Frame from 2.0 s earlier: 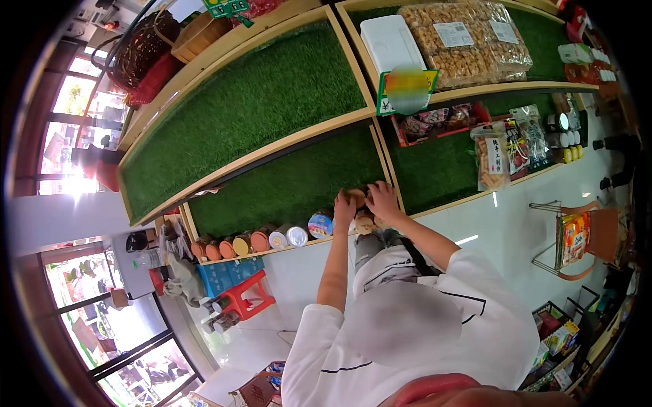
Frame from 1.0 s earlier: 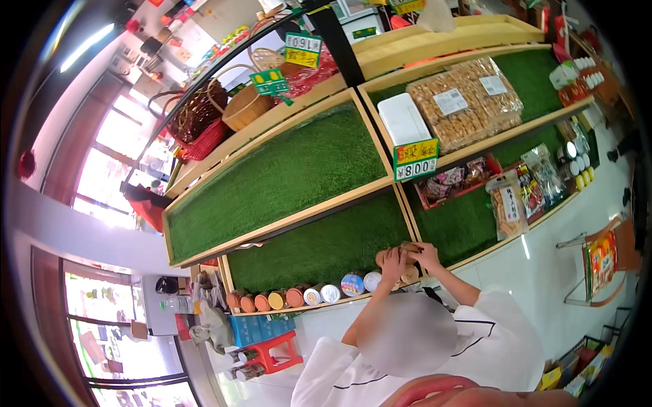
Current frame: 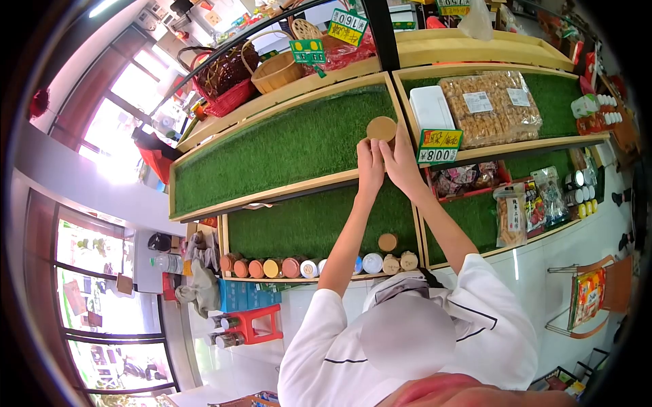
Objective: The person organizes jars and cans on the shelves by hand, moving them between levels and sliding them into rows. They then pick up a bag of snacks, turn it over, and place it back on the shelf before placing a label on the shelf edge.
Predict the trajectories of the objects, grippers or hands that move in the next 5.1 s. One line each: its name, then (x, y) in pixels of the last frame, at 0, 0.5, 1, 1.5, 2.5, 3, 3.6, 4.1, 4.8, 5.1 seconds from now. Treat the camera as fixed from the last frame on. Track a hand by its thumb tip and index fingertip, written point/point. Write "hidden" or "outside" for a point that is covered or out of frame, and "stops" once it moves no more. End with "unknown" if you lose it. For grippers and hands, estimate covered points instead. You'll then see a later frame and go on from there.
square jar with gold lid: (381, 131) (383, 139) (385, 146) stops
square jar with gold lid: (387, 242) (387, 242) (387, 242) (386, 240) (346, 123) (382, 118) stops
jar with tied paper cover: (409, 261) (409, 261) (409, 261) (409, 261) (409, 261) (409, 261) (409, 261) (409, 261) (411, 261) (413, 247)
left hand: (375, 141)/(375, 141) (377, 150)/(371, 138) (363, 236)/(361, 233) (381, 243)/(378, 238) (345, 139)/(324, 125) (372, 127)/(370, 117) (361, 157)/(361, 146) (396, 266)/(395, 259) (411, 267)/(405, 254) (420, 264)/(406, 242)
right hand: (381, 144)/(399, 121) (380, 158)/(401, 133) (403, 236)/(407, 228) (392, 245)/(393, 240) (363, 154)/(369, 118) (387, 134)/(402, 109) (397, 171)/(400, 148) (414, 256)/(415, 257) (410, 251)/(409, 253) (412, 248)/(418, 239)

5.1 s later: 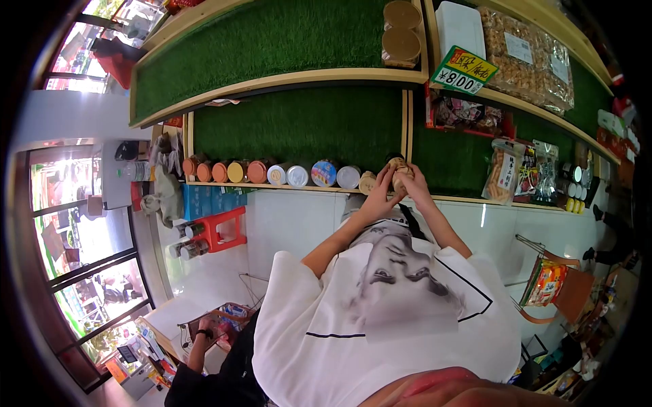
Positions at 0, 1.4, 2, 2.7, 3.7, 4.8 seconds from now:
jar with tied paper cover: (400, 173) (358, 53) stops
jar with tied paper cover: (368, 182) (368, 182) (368, 182) (368, 182) (374, 184) (295, 54)
left hand: (404, 195)/(393, 165) (355, 41)/(363, 40) (349, 39)/(350, 37) (341, 82)/(333, 63) (371, 194)/(365, 185) (292, 78)/(267, 29)
right hand: (399, 173)/(406, 165) (342, 86)/(359, 53) (355, 111)/(376, 75) (367, 142)/(375, 122) (378, 172)/(367, 178) (320, 83)/(312, 30)

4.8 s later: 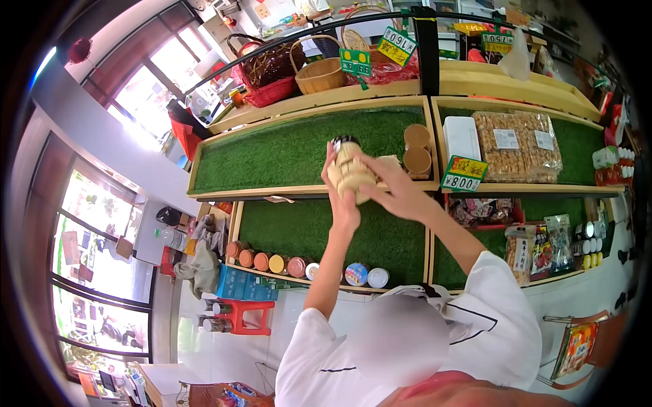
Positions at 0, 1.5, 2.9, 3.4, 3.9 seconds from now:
jar with tied paper cover: (349, 171) (387, 142) stops
clear can with silver lid: (378, 278) (378, 278) (383, 278) (334, 217) (343, 168)
left hand: (348, 185)/(331, 151) (368, 156)/(367, 148) (379, 283)/(375, 271) (334, 241)/(315, 216) (339, 166)/(338, 155)
right hand: (363, 190)/(359, 156) (391, 135)/(391, 126) (378, 270)/(379, 266) (332, 233)/(348, 209) (326, 193)/(355, 172)

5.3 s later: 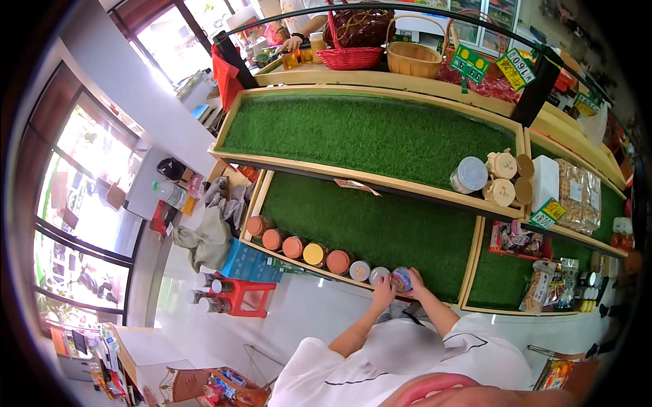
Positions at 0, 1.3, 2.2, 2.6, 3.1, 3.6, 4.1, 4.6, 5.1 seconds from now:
nut jar with blue printed lid: (402, 279) (429, 251) (464, 133) (469, 142) stops
red-labeled can with silver lid: (379, 276) (379, 276) (379, 276) (379, 276) (379, 276) (379, 276) (395, 279) (438, 212) (446, 168)
left hand: (396, 281)/(391, 274) (419, 274)/(410, 262) (456, 132)/(447, 122) (460, 140)/(454, 135) (415, 189)/(419, 184) (376, 291)/(369, 284) (392, 290)/(384, 280) (429, 236)/(416, 209) (438, 166)/(435, 158)
right hand: (405, 269)/(409, 266) (438, 276)/(449, 261) (479, 132)/(475, 118) (482, 136)/(479, 128) (479, 150)/(476, 140) (381, 267)/(383, 266) (394, 272)/(399, 266) (436, 243)/(461, 212) (435, 210)/(463, 183)

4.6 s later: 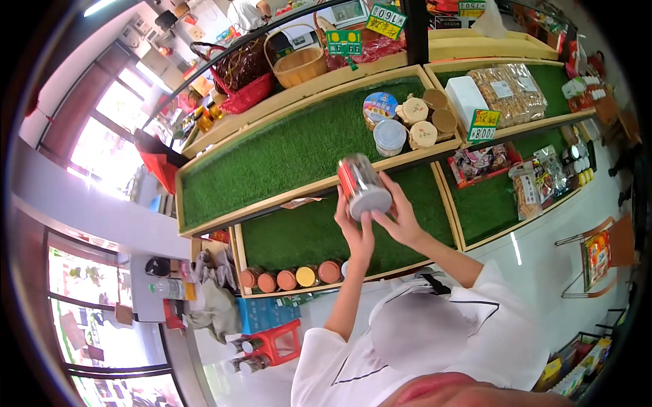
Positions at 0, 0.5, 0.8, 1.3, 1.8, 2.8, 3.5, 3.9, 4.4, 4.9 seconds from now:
red-labeled can with silver lid: (363, 187) (356, 146) stops
can with beige contents and sticker on lid: (345, 270) (345, 270) (345, 270) (345, 270) (352, 268) (379, 243) (331, 111) (344, 115) (342, 116) (346, 121)
left hand: (367, 211)/(342, 196) (346, 149)/(345, 143) (347, 141)/(346, 140) (337, 249)/(331, 248) (347, 270)/(338, 265) (386, 278)/(375, 255) (328, 129)/(318, 118) (346, 128)/(335, 122) (350, 147)/(333, 138) (333, 185)/(322, 172)
right hand: (374, 214)/(382, 176) (365, 187)/(379, 149) (374, 191)/(378, 155) (382, 248)/(380, 236) (356, 266)/(362, 261) (388, 259)/(395, 238) (319, 121)/(332, 95) (335, 123)/(347, 102) (333, 122)/(339, 97) (319, 133)/(314, 108)

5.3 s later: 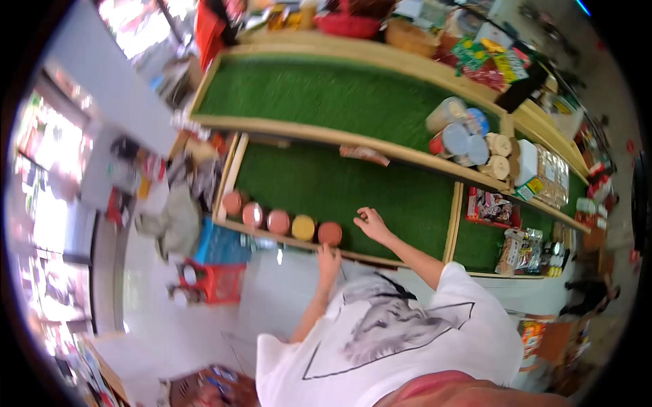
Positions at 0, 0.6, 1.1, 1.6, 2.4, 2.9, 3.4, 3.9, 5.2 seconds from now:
round jar with orange lid: (329, 234) (329, 234) (356, 232) (419, 157) (416, 124) stops
square jar with yellow-gold lid and white label: (303, 227) (303, 227) (303, 227) (303, 227) (303, 227) (303, 227) (303, 227) (322, 208) (401, 89)
left hand: (338, 249)/(329, 241) (328, 247)/(317, 238) (354, 247)/(343, 237) (417, 180)/(407, 151) (408, 137)/(404, 123) (306, 252)/(299, 249) (298, 234)/(292, 228) (316, 233)/(309, 215) (406, 89)/(407, 76)
right hand: (354, 220)/(359, 210) (333, 233)/(340, 223) (363, 241)/(371, 230) (422, 192)/(443, 171) (427, 175)/(428, 155) (345, 246)/(343, 242) (306, 227)/(314, 218) (327, 229)/(339, 214) (369, 103)/(400, 103)

